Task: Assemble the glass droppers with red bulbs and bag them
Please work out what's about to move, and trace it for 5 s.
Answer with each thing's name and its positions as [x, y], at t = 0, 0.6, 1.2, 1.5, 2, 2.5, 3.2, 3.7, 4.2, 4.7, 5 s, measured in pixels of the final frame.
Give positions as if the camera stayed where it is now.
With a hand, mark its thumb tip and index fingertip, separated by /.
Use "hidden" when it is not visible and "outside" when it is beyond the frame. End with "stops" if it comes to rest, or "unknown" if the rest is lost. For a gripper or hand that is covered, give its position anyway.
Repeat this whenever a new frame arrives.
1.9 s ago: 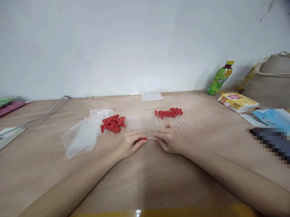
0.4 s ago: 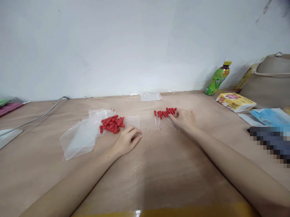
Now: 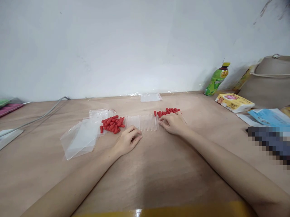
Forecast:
red rubber bulb: hidden hidden hidden hidden [140, 133] [141, 131] [141, 133] [142, 138] [142, 139] [156, 110] [169, 108]
clear glass dropper tube: hidden hidden hidden [160, 122] [152, 127] [150, 130] [149, 134] [150, 136] [150, 137] [163, 121] [175, 118]
left hand: [141, 136]/[142, 135] [137, 131]/[137, 131] [122, 121]/[118, 123] [122, 120]/[118, 122] [141, 135]/[141, 132] [141, 133]/[144, 132] [141, 135]/[143, 135] [144, 139]/[145, 139] [145, 139]/[146, 138] [140, 133]/[141, 125] [141, 135]/[143, 135]
right hand: [161, 121]/[161, 122] [161, 123]/[163, 127] [160, 124]/[164, 129] [163, 123]/[164, 126] [158, 130]/[154, 128] [156, 134]/[152, 132] [155, 135]/[153, 136] [156, 135]/[153, 136] [152, 135]/[153, 139] [164, 117]/[166, 121] [173, 113]/[176, 118]

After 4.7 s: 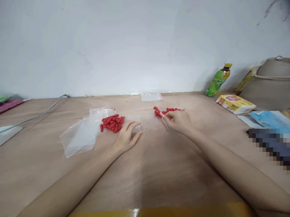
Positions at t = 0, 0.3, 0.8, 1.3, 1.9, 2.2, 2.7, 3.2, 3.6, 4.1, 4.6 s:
red rubber bulb: [157, 110] [169, 108] hidden hidden hidden hidden hidden hidden hidden hidden hidden
clear glass dropper tube: [164, 121] [175, 118] hidden hidden hidden hidden hidden hidden hidden hidden hidden
red rubber bulb: hidden hidden hidden hidden hidden hidden hidden [141, 130] [142, 132] [142, 133] [143, 139]
clear glass dropper tube: hidden hidden hidden hidden hidden hidden [160, 122] [156, 125] [150, 131] [150, 133] [151, 138]
left hand: [140, 132]/[141, 124] [141, 135]/[143, 134] [141, 134]/[143, 134] [141, 134]/[142, 133] [125, 119]/[121, 118] [124, 120]/[122, 119] [121, 120]/[120, 121] [139, 131]/[142, 127] [142, 134]/[145, 132] [143, 135]/[145, 133] [145, 140]/[148, 140]
right hand: [165, 117]/[166, 121] [174, 113]/[176, 118] [167, 116]/[171, 121] [159, 121]/[162, 124] [162, 127]/[167, 130] [162, 125]/[166, 129] [165, 124]/[167, 126] [159, 128]/[156, 126] [155, 133]/[154, 134] [154, 136]/[153, 137] [154, 137]/[152, 138]

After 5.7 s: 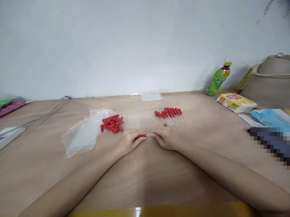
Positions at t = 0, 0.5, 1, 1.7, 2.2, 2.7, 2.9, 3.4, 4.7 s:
red rubber bulb: [142, 136] [142, 135] [164, 113] hidden hidden hidden hidden hidden hidden
clear glass dropper tube: [151, 136] [150, 134] [172, 122] hidden hidden hidden hidden hidden hidden
red rubber bulb: hidden hidden hidden hidden hidden hidden hidden [140, 128] [144, 138]
clear glass dropper tube: hidden hidden hidden hidden hidden hidden [156, 117] [156, 119] [151, 137]
left hand: [145, 138]/[146, 136] [143, 136]/[145, 132] [141, 134]/[142, 131] [141, 134]/[142, 133] [139, 131]/[139, 130] [122, 120]/[119, 121] [121, 121]/[118, 123] [139, 130]/[140, 126] [145, 139]/[148, 139]
right hand: [153, 134]/[154, 137] [154, 134]/[156, 138] [169, 116]/[172, 121] [159, 115]/[165, 118] [157, 119]/[159, 122] [158, 120]/[159, 124] [158, 117]/[160, 122] [160, 122]/[157, 119] [157, 136]/[153, 137]

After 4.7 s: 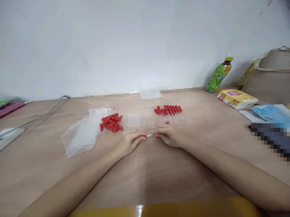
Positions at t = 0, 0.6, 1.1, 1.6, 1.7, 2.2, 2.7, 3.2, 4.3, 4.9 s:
red rubber bulb: [144, 136] [142, 135] [143, 133] [163, 104] [163, 107] hidden hidden hidden hidden hidden
clear glass dropper tube: [151, 135] [150, 134] [150, 132] [171, 114] [171, 116] hidden hidden hidden hidden hidden
clear glass dropper tube: hidden hidden hidden hidden hidden hidden hidden hidden [157, 118] [151, 128]
left hand: [144, 137]/[147, 137] [145, 137]/[146, 135] [143, 134]/[146, 131] [142, 132]/[145, 127] [142, 132]/[144, 128] [141, 131]/[142, 128] [116, 115]/[115, 115] [116, 118]/[115, 117] [138, 128]/[142, 124] [143, 132]/[145, 127]
right hand: [157, 134]/[153, 135] [154, 133]/[152, 136] [152, 133]/[153, 138] [167, 111]/[170, 117] [167, 112]/[170, 117] [157, 116]/[161, 120] [156, 117]/[157, 117] [156, 119]/[156, 121] [161, 120]/[157, 119] [157, 131]/[155, 130]

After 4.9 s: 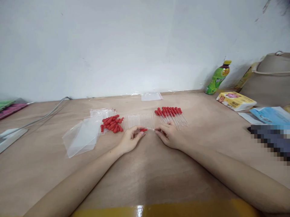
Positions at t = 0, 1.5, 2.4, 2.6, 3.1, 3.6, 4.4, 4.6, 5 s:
red rubber bulb: [143, 130] [144, 135] [164, 114] [164, 107] hidden hidden hidden hidden hidden
clear glass dropper tube: [152, 129] [152, 134] [171, 124] [172, 116] hidden hidden hidden hidden hidden
red rubber bulb: hidden hidden hidden hidden hidden hidden [119, 126] [121, 123] [140, 128]
clear glass dropper tube: hidden hidden hidden hidden hidden hidden [157, 117] [158, 121] [155, 127]
left hand: [144, 133]/[145, 129] [147, 137]/[149, 136] [145, 135]/[146, 127] [145, 136]/[148, 131] [146, 136]/[147, 135] [131, 125]/[130, 125] [122, 127]/[121, 129] [123, 125]/[123, 126] [139, 128]/[140, 127]
right hand: [158, 132]/[155, 132] [157, 133]/[155, 135] [167, 116]/[168, 121] [169, 110]/[172, 116] [162, 114]/[167, 120] [154, 119]/[157, 123] [160, 119]/[160, 120] [165, 123]/[162, 120] [162, 129]/[159, 129]

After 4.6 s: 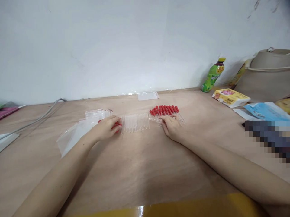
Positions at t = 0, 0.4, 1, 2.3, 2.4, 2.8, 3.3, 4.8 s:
red rubber bulb: [118, 124] [137, 129] [141, 131] [143, 134] [143, 133] [143, 133] [141, 131] [141, 135]
clear glass dropper tube: [155, 121] [152, 126] [151, 129] [149, 132] [149, 132] [149, 133] [147, 131] [149, 134]
left hand: [120, 125]/[119, 127] [136, 129]/[137, 128] [142, 133]/[139, 130] [143, 135]/[147, 131] [142, 135]/[147, 131] [142, 136]/[147, 134] [141, 134]/[144, 131] [145, 139]/[147, 135]
right hand: [162, 122]/[159, 119] [159, 128]/[156, 128] [156, 131]/[155, 132] [159, 131]/[150, 131] [159, 131]/[150, 131] [159, 132]/[151, 132] [153, 134]/[150, 135] [154, 134]/[150, 134]

